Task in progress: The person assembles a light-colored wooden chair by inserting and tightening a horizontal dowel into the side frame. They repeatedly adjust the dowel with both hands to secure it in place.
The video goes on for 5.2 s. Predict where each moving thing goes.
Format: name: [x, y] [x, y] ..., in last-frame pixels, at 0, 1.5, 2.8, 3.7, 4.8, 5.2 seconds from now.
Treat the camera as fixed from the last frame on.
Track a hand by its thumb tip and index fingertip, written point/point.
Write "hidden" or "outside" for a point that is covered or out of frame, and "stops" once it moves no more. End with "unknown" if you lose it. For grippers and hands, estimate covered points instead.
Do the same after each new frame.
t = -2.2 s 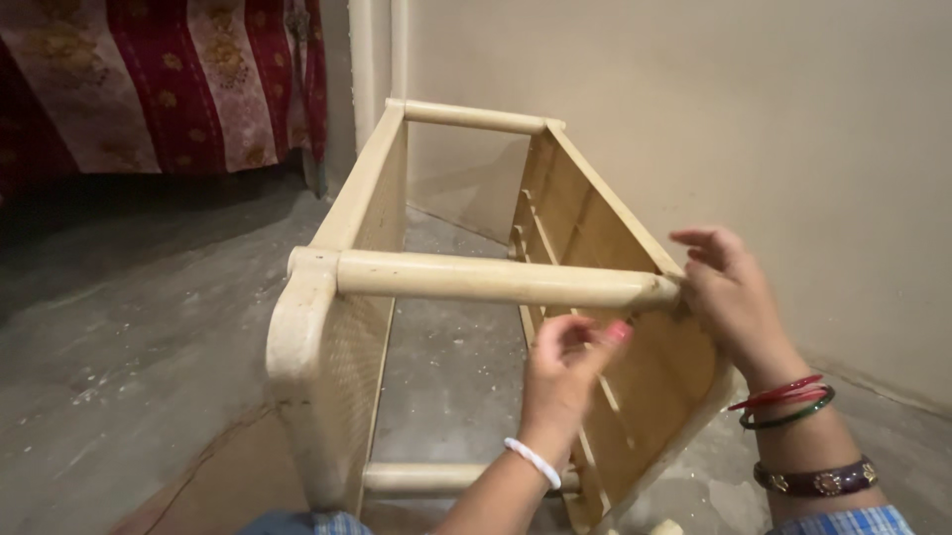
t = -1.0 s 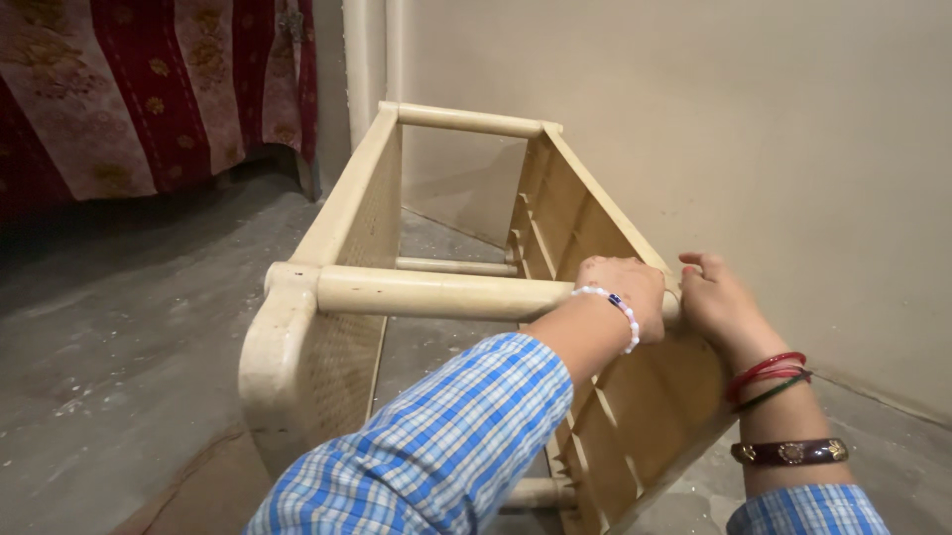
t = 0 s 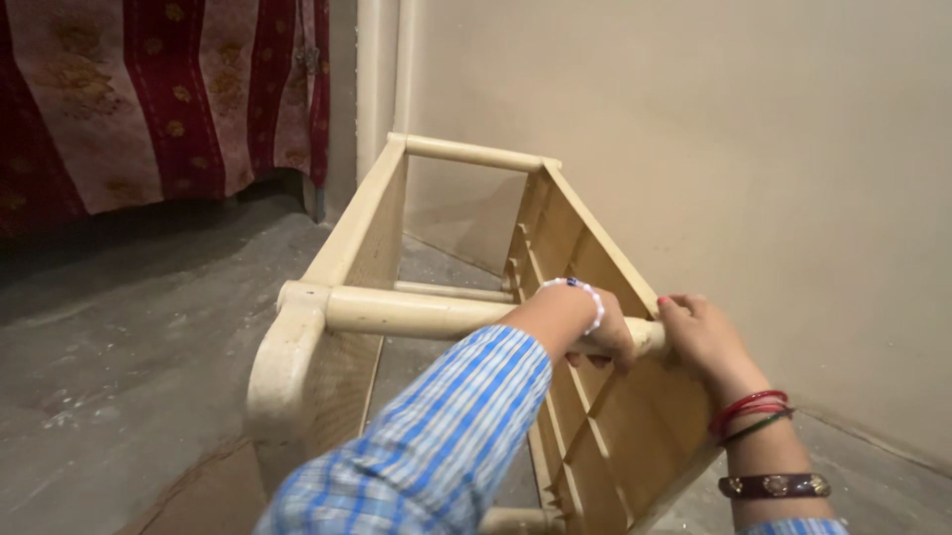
cream cylindrical dowel: [483, 320] [493, 327] [489, 323] [498, 328] stops
left hand: [630, 380]/[611, 369] [613, 350]/[617, 328] [542, 347]/[555, 316] [511, 342]/[489, 323] [522, 313]/[519, 303] [619, 377]/[607, 353]
right hand: [666, 299]/[664, 304] [680, 312]/[665, 308] [578, 331]/[574, 317] [571, 350]/[573, 324] [591, 360]/[590, 313] [728, 333]/[731, 299]

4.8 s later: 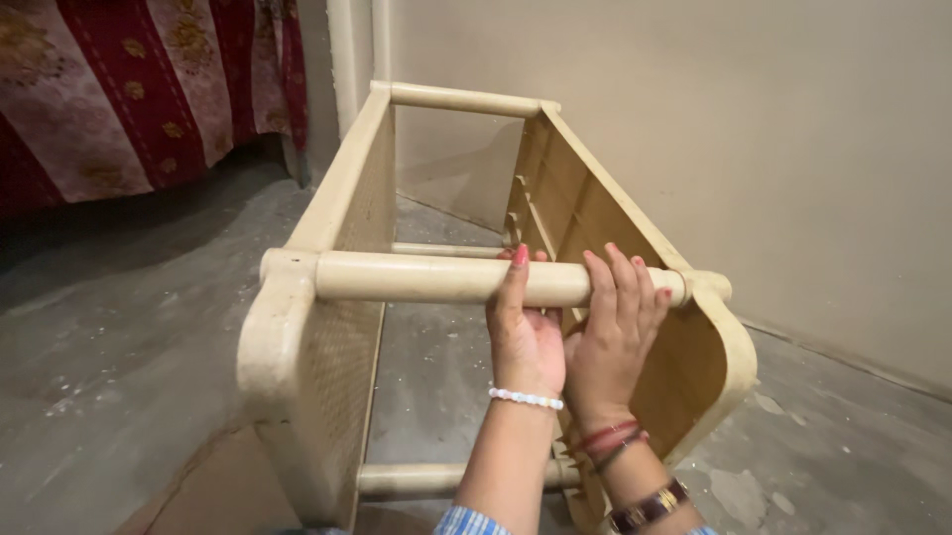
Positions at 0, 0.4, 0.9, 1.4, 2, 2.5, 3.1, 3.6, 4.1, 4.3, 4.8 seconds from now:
cream cylindrical dowel: [498, 281] [493, 284] [489, 279] [480, 277] [487, 280] [488, 276] [484, 282] [495, 276] [492, 281] [493, 275] [497, 261]
left hand: [518, 263]/[514, 252] [628, 326]/[612, 301] [661, 320]/[657, 252] [656, 322]/[642, 314] [642, 307]/[639, 281] [644, 324]/[625, 285] [640, 317]/[638, 294] [628, 297]/[647, 271] [637, 319]/[639, 281] [638, 308]/[642, 265] [639, 268]/[643, 233]
right hand: [594, 309]/[592, 259] [744, 272]/[749, 233] [705, 273]/[689, 251] [699, 268]/[691, 259] [701, 258]/[675, 265] [708, 261]/[677, 268] [704, 258]/[681, 270] [711, 252]/[687, 264] [714, 251]/[684, 263] [713, 255]/[684, 264] [700, 266]/[686, 267]

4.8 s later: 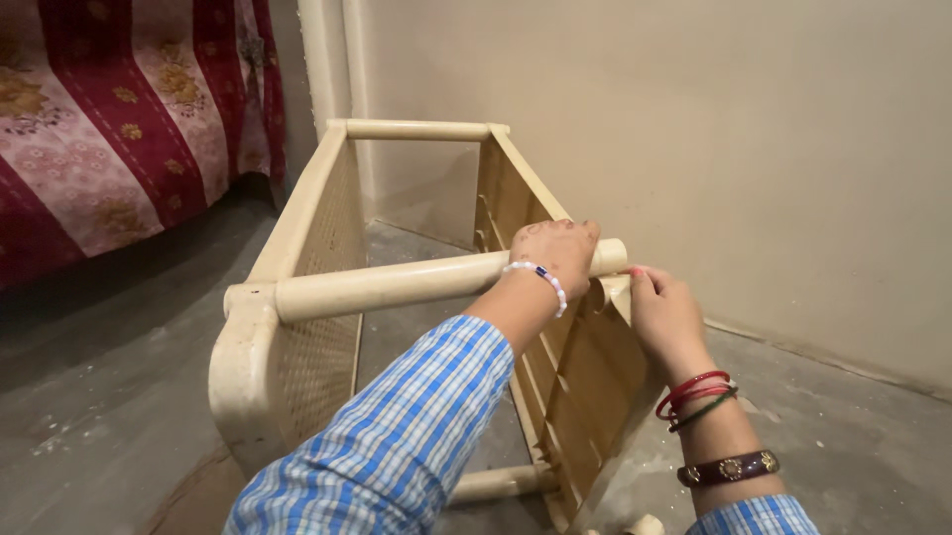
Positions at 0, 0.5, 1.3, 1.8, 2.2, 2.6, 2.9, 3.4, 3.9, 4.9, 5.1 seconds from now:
cream cylindrical dowel: [452, 276] [448, 278] [432, 279] [454, 278] [449, 285] [454, 283] [454, 284] [464, 281] [466, 288] stops
cream two-panel furniture frame: [431, 324] [428, 323] [394, 339] [372, 335] [396, 332] [406, 327] stops
left hand: [580, 277]/[583, 245] [556, 287]/[576, 243] [393, 313]/[401, 259] [225, 245]/[260, 206] [280, 260]/[270, 219] [274, 258]/[256, 219] [282, 257]/[265, 215] [280, 258]/[270, 220] stops
right hand: [638, 272]/[628, 274] [637, 270]/[632, 268] [443, 286]/[441, 258] [292, 342]/[321, 291] [282, 346]/[297, 311] [296, 318]/[293, 288] [302, 306]/[297, 288] [265, 356]/[293, 324] [280, 331]/[296, 306] [250, 357]/[277, 335] [259, 350]/[284, 325]

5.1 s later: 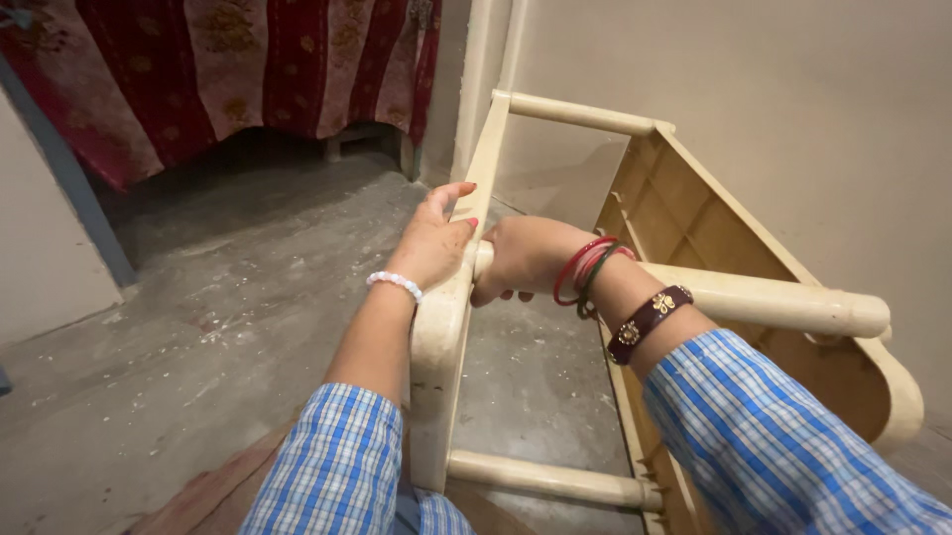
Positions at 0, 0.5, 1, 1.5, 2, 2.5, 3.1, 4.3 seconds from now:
cream cylindrical dowel: [693, 291] [673, 307] [670, 300] [700, 309] [667, 310] [662, 304] [679, 301] [702, 313]
left hand: [472, 224]/[470, 190] [477, 223]/[476, 186] [475, 224]/[475, 190] [478, 223]/[476, 190] [479, 223]/[481, 190] [481, 222]/[482, 192] [484, 222]/[483, 191] [496, 221]/[489, 194]
right hand: [476, 307]/[488, 287] [483, 286]/[489, 256] [493, 272]/[498, 250] [474, 314]/[480, 287] [487, 289]/[496, 261] [482, 271]/[501, 256] [486, 299]/[495, 270] [467, 305]/[474, 272]

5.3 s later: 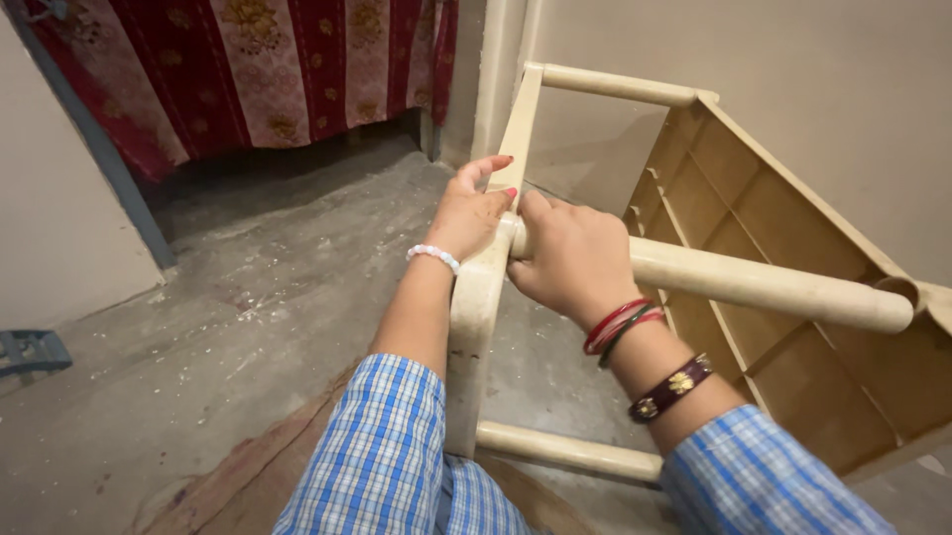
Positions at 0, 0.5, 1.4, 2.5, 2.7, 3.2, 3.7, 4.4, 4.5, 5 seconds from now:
right hand: [513, 255]/[529, 222] [508, 281]/[518, 261] [523, 247]/[536, 228] [515, 260]/[527, 231] [509, 248]/[526, 228] [508, 262]/[535, 241] [510, 273]/[533, 269] [517, 250]/[535, 228] [518, 252]/[530, 223] [502, 265]/[522, 236]

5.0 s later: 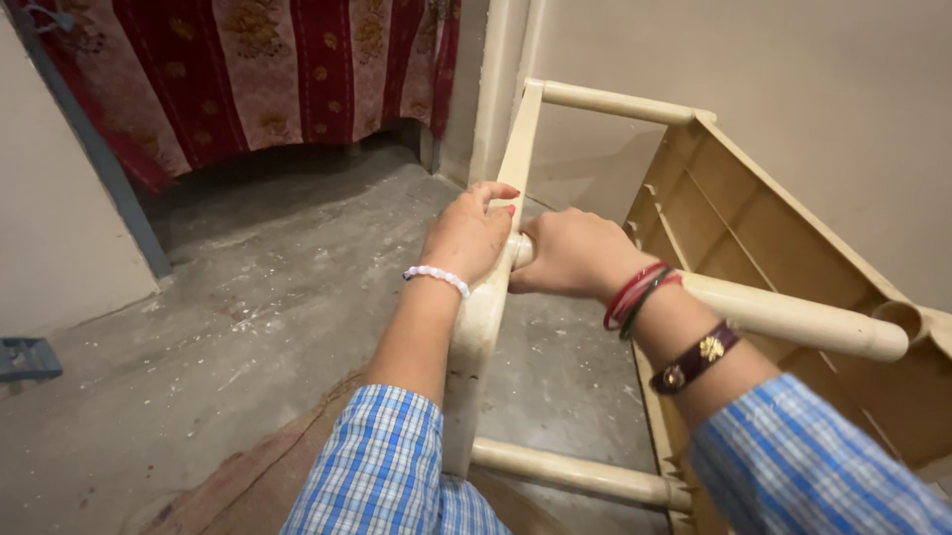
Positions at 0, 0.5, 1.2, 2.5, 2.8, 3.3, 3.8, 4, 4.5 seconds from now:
right hand: [502, 283]/[522, 254] [516, 288]/[530, 273] [518, 260]/[539, 247] [518, 268]/[527, 247] [519, 266]/[530, 244] [513, 287]/[524, 280] [522, 288]/[533, 262] [515, 281]/[533, 255] [518, 265]/[536, 245]

